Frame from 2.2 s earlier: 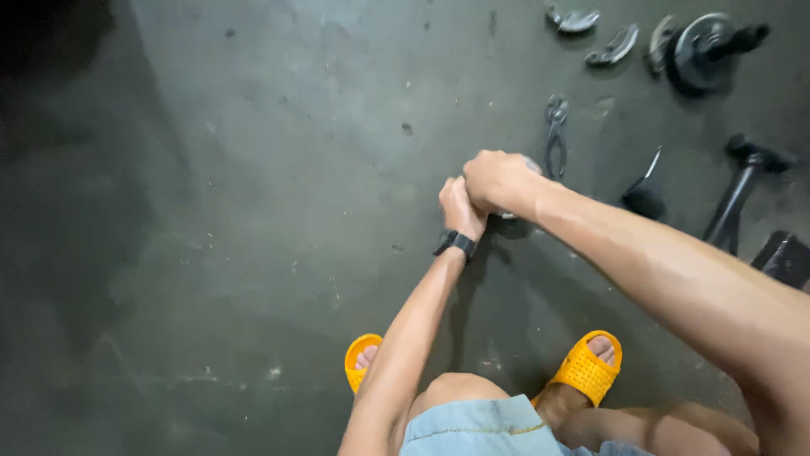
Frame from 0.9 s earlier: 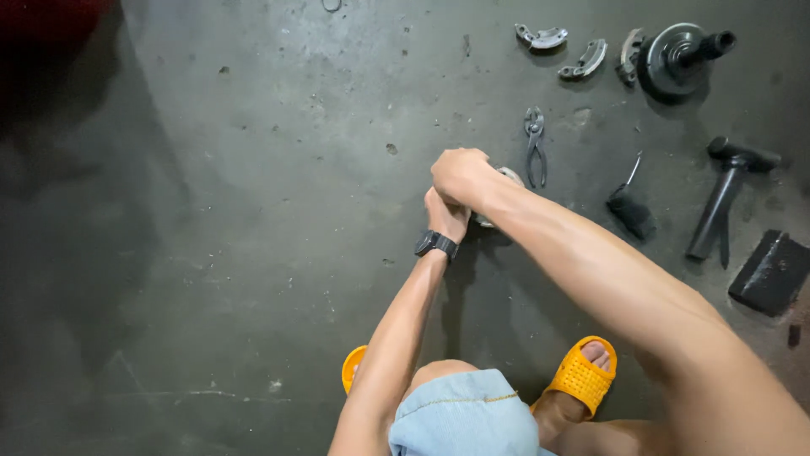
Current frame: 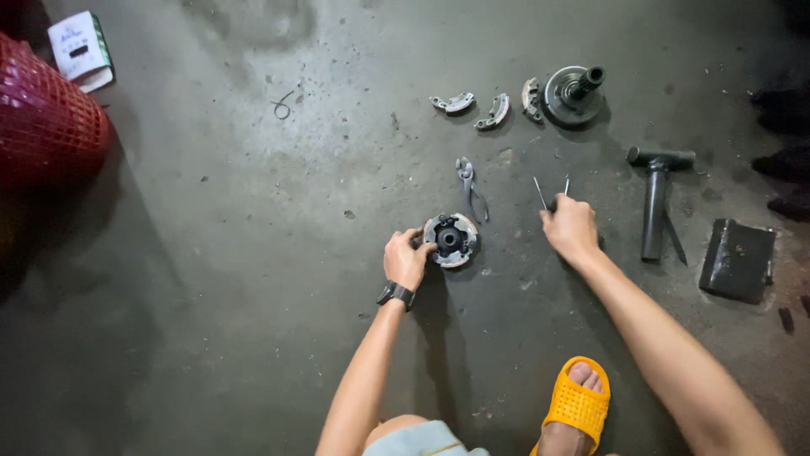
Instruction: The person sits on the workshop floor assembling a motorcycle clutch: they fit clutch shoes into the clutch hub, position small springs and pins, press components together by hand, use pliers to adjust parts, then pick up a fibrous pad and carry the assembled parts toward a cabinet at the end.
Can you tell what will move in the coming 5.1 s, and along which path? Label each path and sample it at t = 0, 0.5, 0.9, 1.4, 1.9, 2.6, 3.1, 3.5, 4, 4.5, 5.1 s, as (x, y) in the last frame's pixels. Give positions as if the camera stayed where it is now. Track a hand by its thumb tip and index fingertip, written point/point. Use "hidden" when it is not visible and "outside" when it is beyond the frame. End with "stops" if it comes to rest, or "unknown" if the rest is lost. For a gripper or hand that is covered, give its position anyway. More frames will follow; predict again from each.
round clutch hub assembly: (449, 239) (461, 230) (429, 223) (438, 224) (435, 225) (437, 221) (441, 212) (439, 211) (445, 212) stops
metal pliers: (471, 189) (482, 179) (475, 226) (483, 224) (479, 226) (482, 218) (488, 215) (482, 214) (475, 219) (479, 219) (487, 199)
thin metal hook rod: (542, 196) (507, 195) stops
left hand: (432, 245)/(420, 231) (443, 251)/(431, 218) (429, 256)/(431, 198) (410, 242)/(404, 227) (454, 240)/(426, 199) (452, 239)/(428, 196) (431, 227)/(435, 185) (455, 234)/(426, 190) (461, 233)/(436, 188) (458, 234)/(432, 185) (460, 230)/(428, 189)
right hand: (543, 211)/(555, 207) (483, 199)/(497, 188) (485, 240)/(484, 223) (475, 223)/(479, 215) (471, 217)/(467, 213) (478, 206)/(472, 204) (483, 206)/(482, 206) (483, 206)/(477, 199) (475, 206)/(476, 204) (484, 207)/(481, 208) (480, 185)/(475, 181)

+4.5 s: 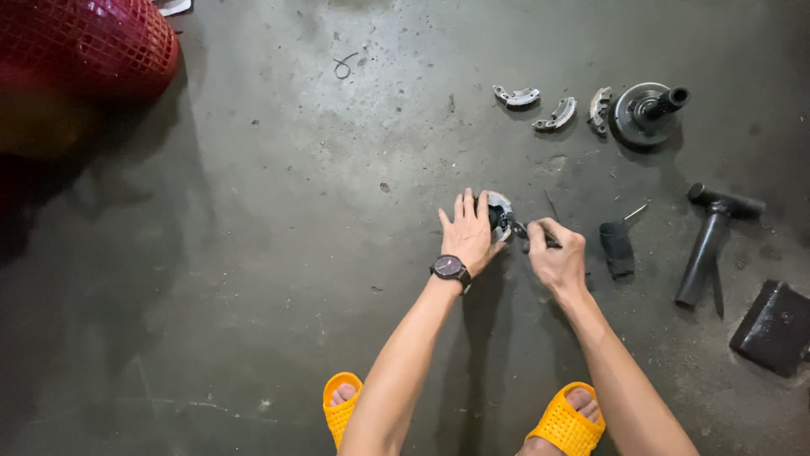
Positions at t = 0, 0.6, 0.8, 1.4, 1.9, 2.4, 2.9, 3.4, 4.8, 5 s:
round clutch hub assembly: (490, 217) (494, 217) (494, 222) (496, 216) (488, 205) (470, 201) stops
metal pliers: (532, 236) (550, 214) (528, 235) (556, 223) (546, 258) (776, 270) (769, 289) stops
awl with thick black handle: (616, 246) (616, 246) (616, 246) (616, 246) (616, 246) (616, 246) (616, 246) (691, 240) (732, 278) (732, 278)
left hand: (502, 247)/(486, 192) (505, 244)/(480, 195) (503, 244)/(481, 198) (503, 247)/(479, 196) (496, 236)/(471, 185) (485, 226)/(456, 183) (488, 225)/(459, 183) (487, 225)/(457, 182) (482, 224)/(450, 178) (475, 225)/(449, 180)
right hand: (538, 224)/(533, 225) (543, 200)/(537, 194) (522, 222)/(524, 224) (552, 210)/(547, 205) (550, 229)/(543, 254) (745, 267)/(793, 264) (667, 257)/(693, 257) (673, 244)/(677, 239) (589, 198)/(596, 189) (548, 148)/(551, 131)

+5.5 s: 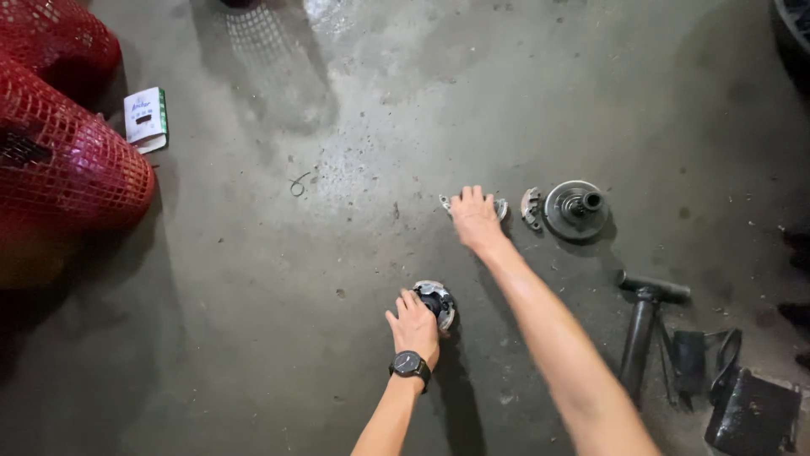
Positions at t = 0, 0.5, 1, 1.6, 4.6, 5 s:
curved silver clutch shoe: (456, 208) (482, 217) (487, 231) (487, 231) hidden hidden
curved silver clutch shoe: (501, 209) hidden hidden (538, 245) hidden hidden
curved silver clutch shoe: (530, 208) (530, 208) (531, 193) (557, 247) hidden hidden
right hand: (466, 219)/(460, 203) (495, 225)/(488, 211) (516, 210)/(522, 194) (533, 256)/(544, 240) outside outside

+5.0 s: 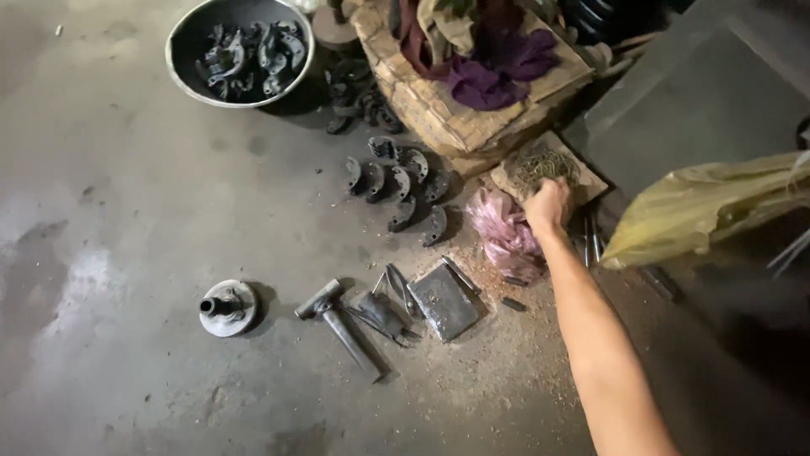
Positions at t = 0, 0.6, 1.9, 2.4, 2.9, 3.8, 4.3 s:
small bunch of tan rubber bands: hidden (523, 188) (543, 192) (554, 170) (469, 266) outside outside
right hand: (528, 190)/(541, 178) (533, 185)/(536, 181) (529, 198)/(537, 191) (549, 168)/(556, 172) (354, 354)/(352, 343) outside outside

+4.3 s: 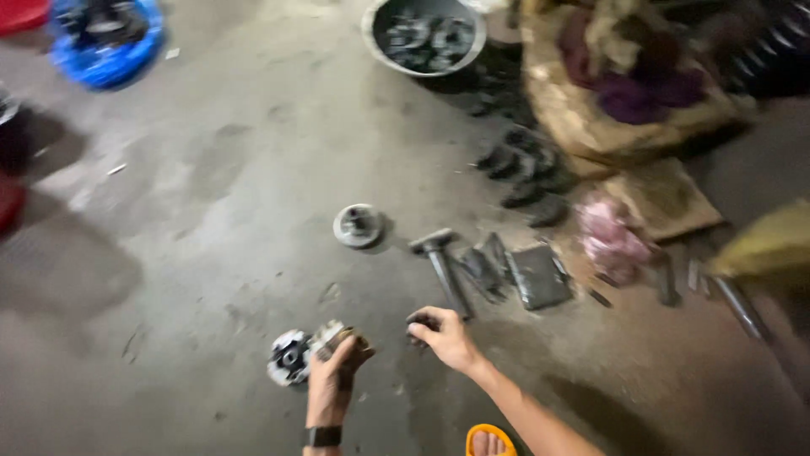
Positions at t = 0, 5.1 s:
right hand: (415, 326)/(411, 321) (655, 210)/(663, 209)

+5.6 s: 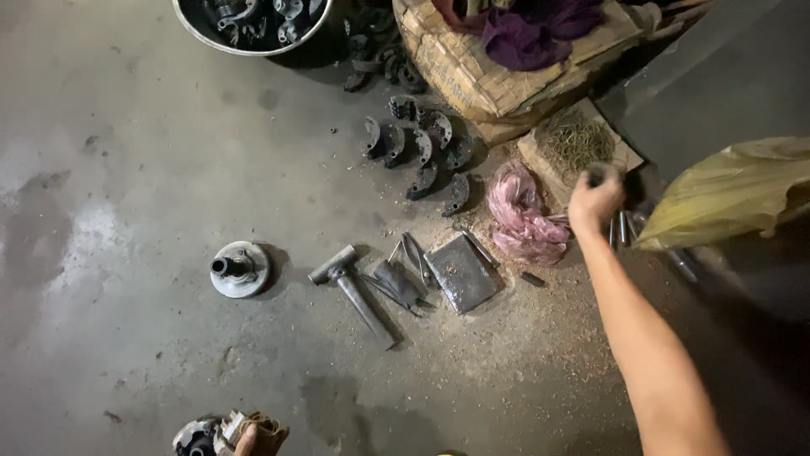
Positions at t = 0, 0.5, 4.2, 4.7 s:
right hand: (584, 173)/(589, 167) (541, 197)/(542, 195) (537, 124)/(546, 122) (441, 208)/(443, 192)

